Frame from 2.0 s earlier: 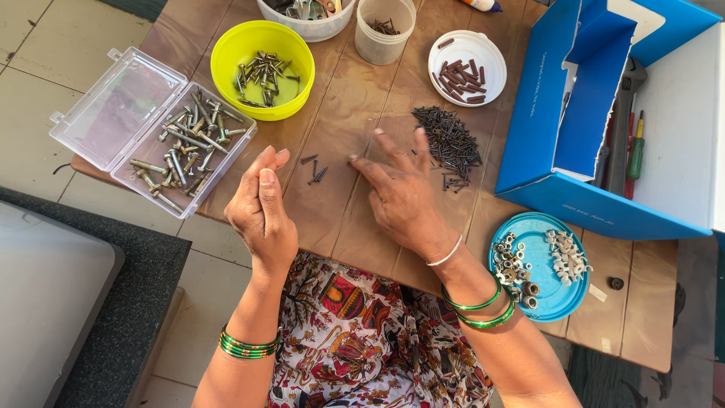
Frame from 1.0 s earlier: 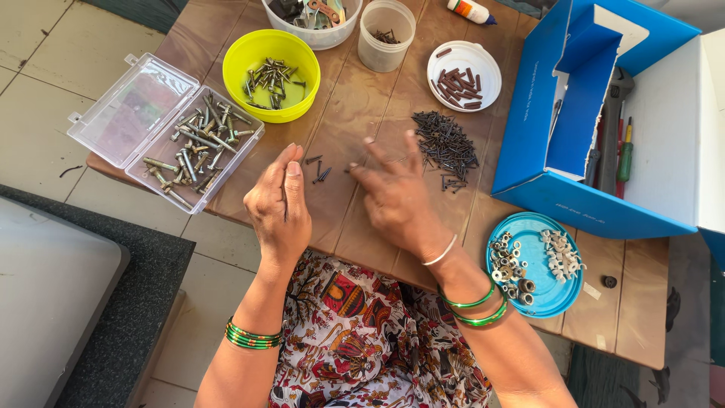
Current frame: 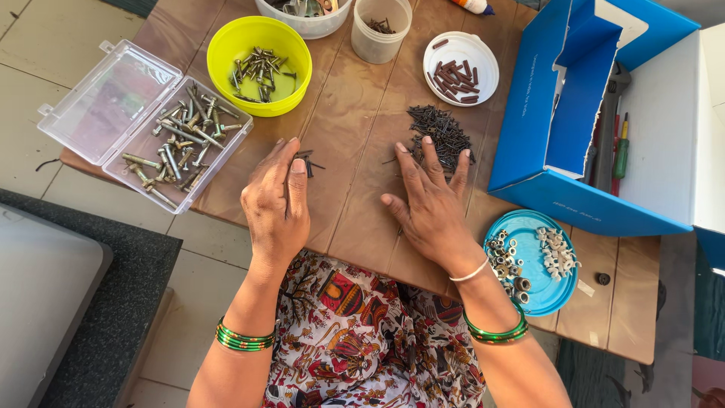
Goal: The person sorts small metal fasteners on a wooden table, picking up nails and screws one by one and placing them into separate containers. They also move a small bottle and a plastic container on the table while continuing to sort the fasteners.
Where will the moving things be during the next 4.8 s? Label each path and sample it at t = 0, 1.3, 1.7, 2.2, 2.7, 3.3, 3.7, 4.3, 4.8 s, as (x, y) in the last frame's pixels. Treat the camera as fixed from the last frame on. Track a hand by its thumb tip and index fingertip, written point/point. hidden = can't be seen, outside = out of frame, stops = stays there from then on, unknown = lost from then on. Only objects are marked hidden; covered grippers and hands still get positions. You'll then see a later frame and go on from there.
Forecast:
small dark screw: hidden hidden hidden hidden (395, 184) (389, 199) (382, 198) (360, 166) (362, 169)
left hand: (297, 160)/(295, 143) (299, 162)/(294, 146) (298, 162)/(294, 146) (295, 163)/(292, 147) (295, 164)/(292, 147) (294, 162)/(291, 145) (288, 161)/(288, 145) (289, 161)/(288, 144) (381, 221)/(382, 175)
right hand: (386, 196)/(401, 148) (406, 231)/(420, 214) (440, 201)/(443, 179) (424, 199)/(413, 172) (422, 204)/(409, 185) (410, 209)/(397, 192) (394, 220)/(380, 202) (362, 217)/(359, 181) (400, 201)/(401, 175)

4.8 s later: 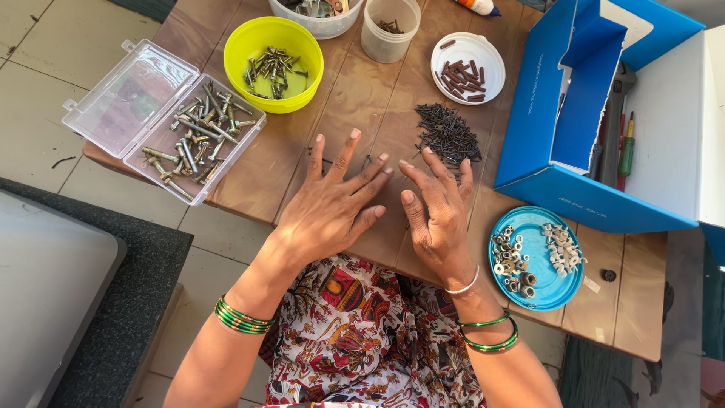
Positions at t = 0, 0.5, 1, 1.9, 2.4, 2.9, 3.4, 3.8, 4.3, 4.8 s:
left hand: (384, 213)/(386, 168) (359, 180)/(329, 136) (348, 172)/(321, 138) (341, 171)/(326, 143) (333, 173)/(332, 149) (361, 190)/(348, 169) (374, 196)/(380, 140) (368, 182)/(336, 124) (360, 176)/(323, 121) (340, 170)/(324, 120)
right hand: (402, 192)/(404, 168) (447, 183)/(446, 167) (433, 211)/(419, 199) (409, 182)/(395, 156) (406, 193)/(394, 175) (403, 194)/(396, 176) (405, 193)/(399, 173) (404, 193)/(400, 171) (399, 194)/(395, 171) (373, 204)/(372, 163)

